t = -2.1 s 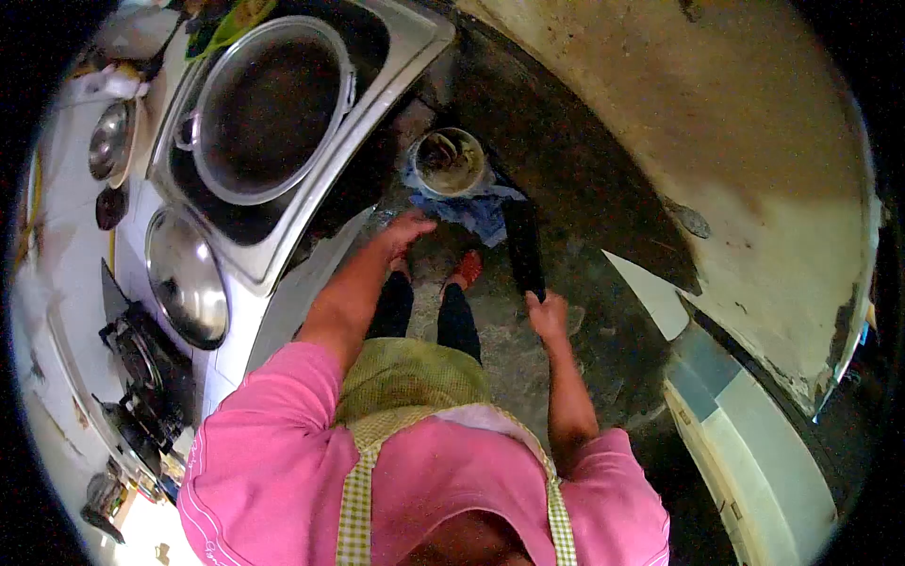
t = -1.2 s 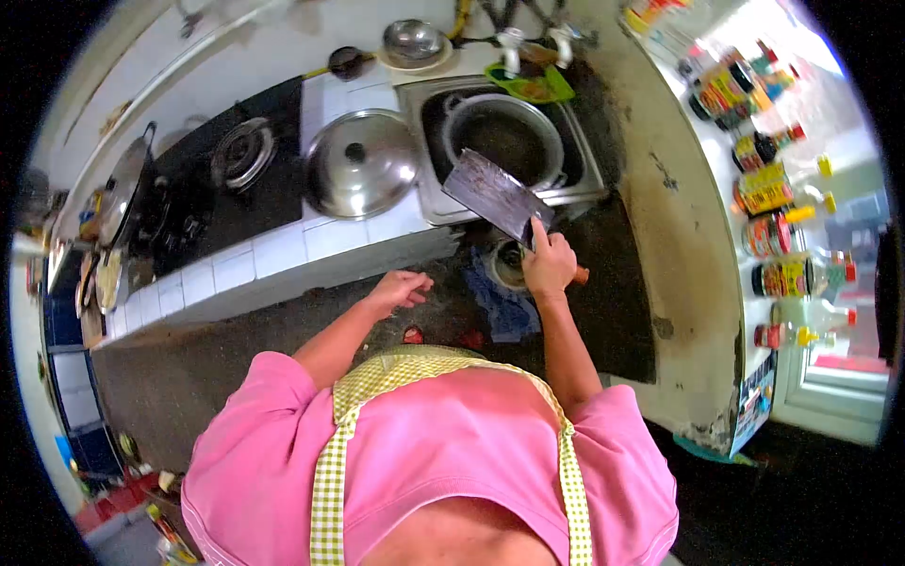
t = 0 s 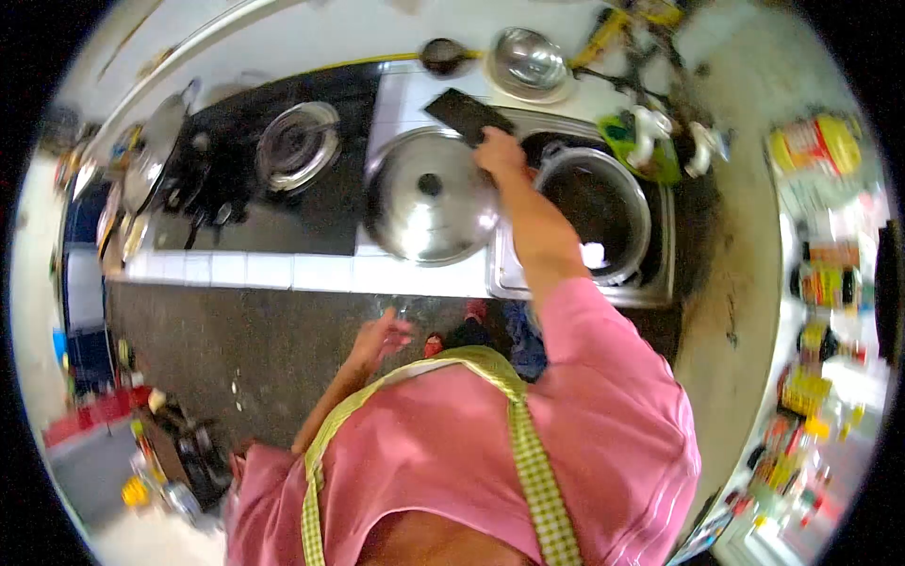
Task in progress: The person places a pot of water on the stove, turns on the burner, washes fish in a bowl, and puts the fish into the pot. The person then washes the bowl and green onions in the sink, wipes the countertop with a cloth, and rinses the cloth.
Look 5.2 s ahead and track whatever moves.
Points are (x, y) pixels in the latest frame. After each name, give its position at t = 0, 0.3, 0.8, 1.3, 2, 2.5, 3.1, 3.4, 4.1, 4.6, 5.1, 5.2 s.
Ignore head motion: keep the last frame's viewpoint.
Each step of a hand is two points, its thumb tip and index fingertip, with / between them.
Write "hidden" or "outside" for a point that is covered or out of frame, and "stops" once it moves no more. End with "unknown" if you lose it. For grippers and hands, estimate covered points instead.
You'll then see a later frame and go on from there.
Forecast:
large two-handled metal pot: (591, 212) (591, 212) (591, 212) (591, 216) (604, 229) (598, 253) (371, 156) (256, 116) (251, 124) stops
left hand: (392, 312)/(406, 326) (419, 302)/(424, 307) (550, 184)/(535, 170) (567, 157)/(563, 161) (568, 149)/(556, 150) (534, 179)/(530, 185) (242, 129)/(244, 141) (167, 129)/(167, 138) (179, 139)/(183, 139) (191, 134)/(195, 137) (186, 134)/(189, 140) (185, 137)/(187, 142)
right hand: (482, 148)/(488, 131) (513, 160)/(517, 153) (637, 280)/(646, 281) (637, 271)/(633, 275) (671, 279)/(665, 282) (682, 300)/(673, 301) (560, 132)/(554, 136) (364, 49)/(364, 55) (321, 57)/(322, 61) (329, 62)/(327, 68) (333, 68)/(336, 76) (332, 68)/(335, 75)

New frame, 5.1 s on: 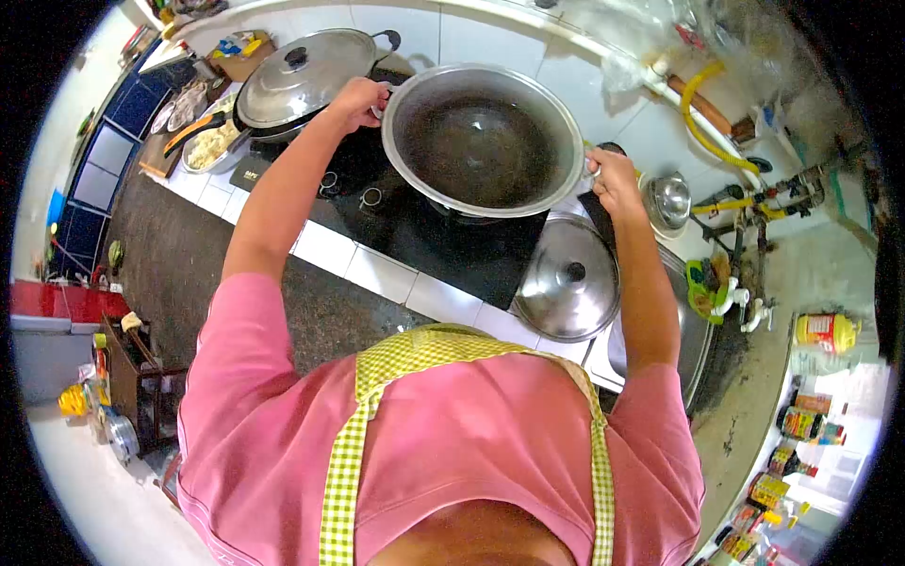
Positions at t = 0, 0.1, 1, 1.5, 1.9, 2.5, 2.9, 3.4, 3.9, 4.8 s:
black stove knob: (371, 198) (371, 198) (369, 195) (363, 195) (352, 194) (368, 196) (356, 193) (356, 189) (370, 199) (371, 202)
left hand: (394, 91)/(390, 98) (389, 92)/(387, 99) (376, 204)/(379, 185) (371, 205)/(376, 178) (364, 202)/(357, 185) (386, 201)/(364, 194) (374, 196)/(352, 188) (373, 193)/(355, 184) (386, 205)/(368, 193) (390, 207)/(370, 193)
right hand: (593, 152)/(595, 163) (592, 151)/(592, 160) (627, 227)/(621, 228) (650, 328)/(647, 331) (653, 314)/(646, 317) (646, 312)/(644, 311) (635, 352)/(631, 349) (606, 406)/(602, 403) (602, 396)/(597, 395) (581, 430)/(576, 428)

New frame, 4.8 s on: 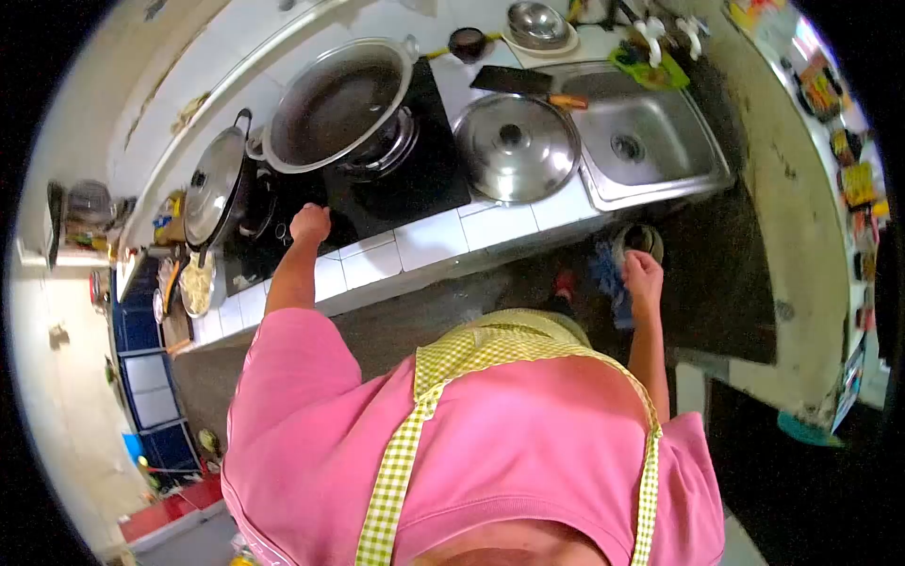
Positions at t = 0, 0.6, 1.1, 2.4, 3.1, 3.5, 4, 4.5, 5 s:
left hand: (329, 209)/(310, 213) (323, 204)/(303, 210) (325, 205)/(309, 213) (324, 208)/(313, 204) (323, 209)/(315, 205) (324, 210)/(315, 203) (324, 210)/(315, 202) (323, 206)/(310, 199) (417, 241)/(415, 246)
right hand: (630, 253)/(626, 256) (649, 300)/(646, 301) (653, 298)/(650, 298) (653, 293)/(649, 294) (653, 294)/(649, 295) (653, 292)/(649, 293) (652, 289)/(648, 292) (650, 281)/(647, 280) (585, 113)/(589, 110)

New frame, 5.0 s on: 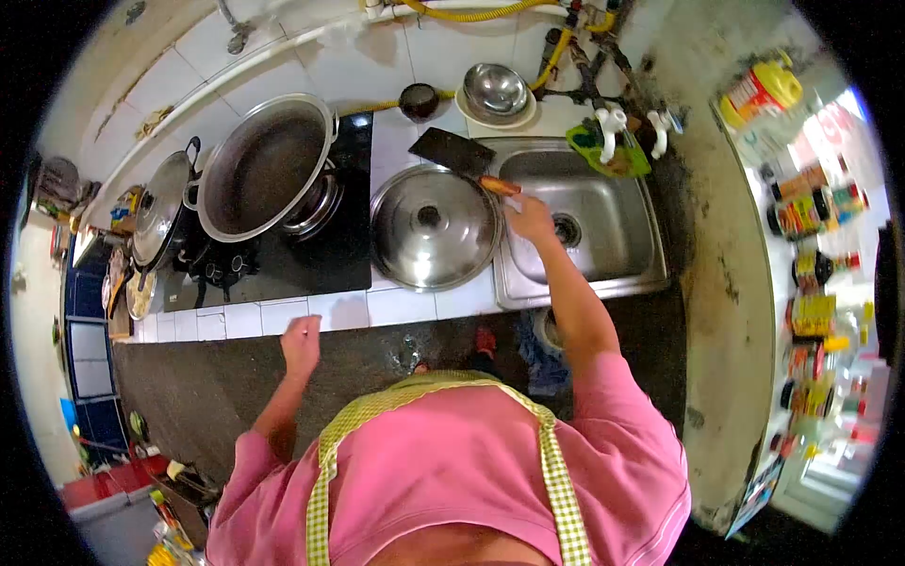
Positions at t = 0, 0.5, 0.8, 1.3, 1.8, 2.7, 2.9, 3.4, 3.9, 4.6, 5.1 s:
cleaver with wooden handle: (457, 154) (460, 151) (503, 178) (557, 187) (580, 199) (597, 191) (592, 190) (597, 230) (468, 394) outside outside
white plastic tap handle: (615, 120) (615, 120) (615, 120) (622, 121) (626, 124) (634, 126) (631, 128) (646, 138) (700, 181) hidden hidden
left hand: (315, 320)/(314, 322) (393, 314)/(395, 320) (502, 217)/(500, 220) (569, 206)/(567, 212) (585, 215)/(579, 217) (589, 185)/(583, 177) (582, 188)/(578, 177) (588, 226)/(590, 215) (442, 440)/(454, 426) outside outside
right hand: (509, 208)/(517, 202) (493, 176)/(508, 183) (541, 246)/(550, 244) (625, 131)/(631, 116) (633, 131)/(635, 135) (637, 134)/(636, 132) (637, 136)/(634, 131) (632, 151)/(641, 126) (575, 251)/(569, 240) (476, 431)/(477, 427) (237, 471)/(240, 466)

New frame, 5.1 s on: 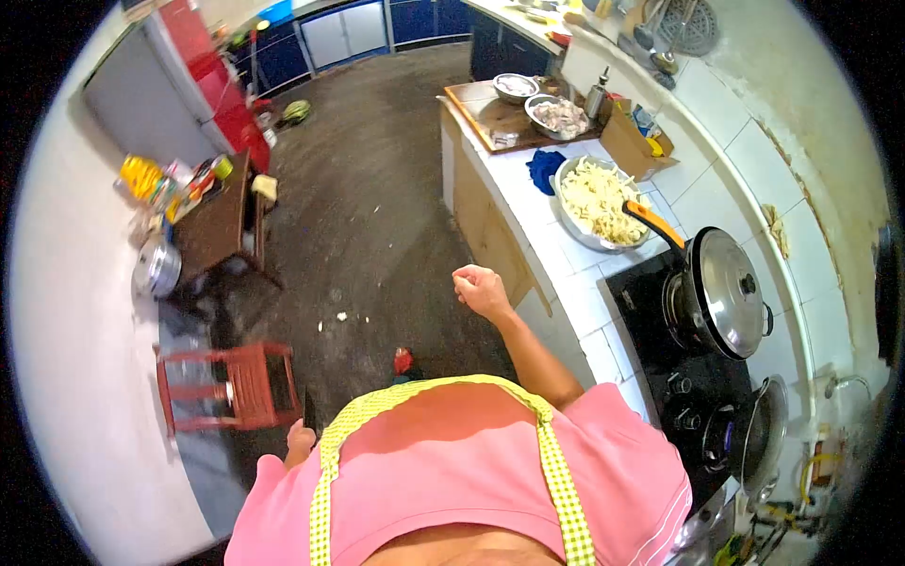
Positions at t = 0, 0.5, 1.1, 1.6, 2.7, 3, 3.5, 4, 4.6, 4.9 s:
cleaver with wooden handle: (308, 410) (346, 128) (486, 48) (562, 86) (566, 100) (566, 100) (566, 100) hidden hidden hidden
steel bowl of fish pieces: (557, 116) (557, 116) (557, 116) (557, 116) (553, 130) (521, 116) (428, 229) (487, 303) (488, 314) (561, 407)
left hand: (305, 426)/(306, 414) (338, 140)/(334, 123) (468, 51)/(471, 38) (550, 80)/(561, 73) (493, 61)/(499, 59) (490, 86)/(493, 90) (443, 191)/(453, 221) (542, 271)/(535, 292) (554, 258)/(552, 275) (618, 332)/(611, 343)
right hand: (460, 276)/(459, 275) (476, 197)/(473, 201) (501, 109)/(502, 116) (508, 105)/(509, 119) (538, 159)/(536, 157) (497, 149)/(503, 154) (382, 283)/(390, 291) (450, 327)/(456, 335) (454, 338)/(458, 343) (521, 436)/(524, 439)

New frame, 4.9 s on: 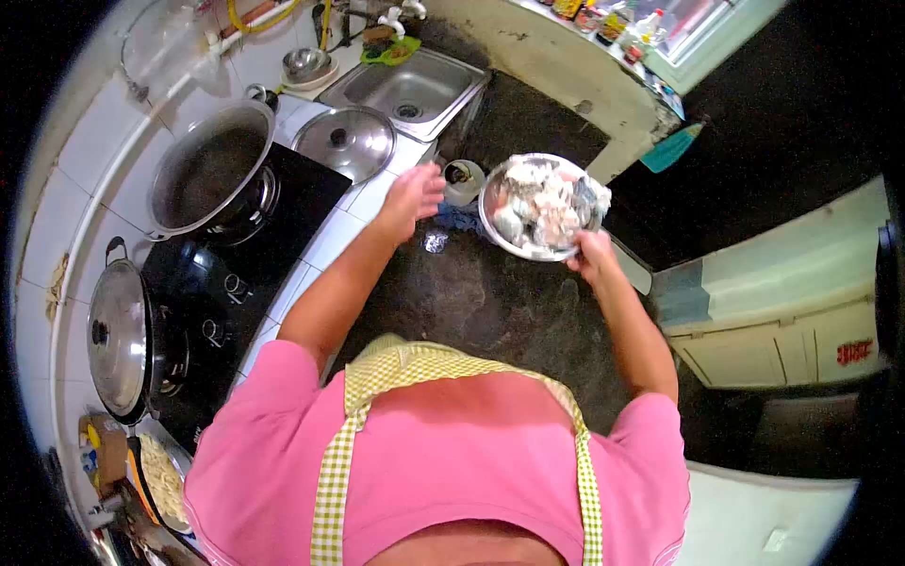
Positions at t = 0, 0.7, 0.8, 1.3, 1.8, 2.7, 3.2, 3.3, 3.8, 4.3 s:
white plastic tap handle: (393, 16) (393, 16) (393, 16) (393, 16) (412, 10) (412, 15) stops
steel bowl of fish pieces: (542, 207) (484, 46) (478, 39) (479, 27) (455, 55) (426, 76) (413, 73) (412, 73) (427, 65) (462, 55)
left hand: (429, 167)/(438, 173) (508, 55)/(477, 34) (501, 45)/(469, 25) (498, 29)/(465, 18) (436, 15)/(428, 13) (438, 9)/(424, 17) (432, 8)/(427, 12) (432, 7)/(429, 11) (435, 13)/(424, 17) (463, 50)/(431, 50)
right hand: (573, 240)/(572, 236) (510, 53)/(507, 52) (503, 45)/(500, 43) (500, 27)/(498, 25) (478, 63)/(480, 63) (449, 80)/(448, 81) (432, 81)/(432, 82) (432, 82)/(430, 83) (447, 70)/(447, 71) (485, 58)/(480, 57)

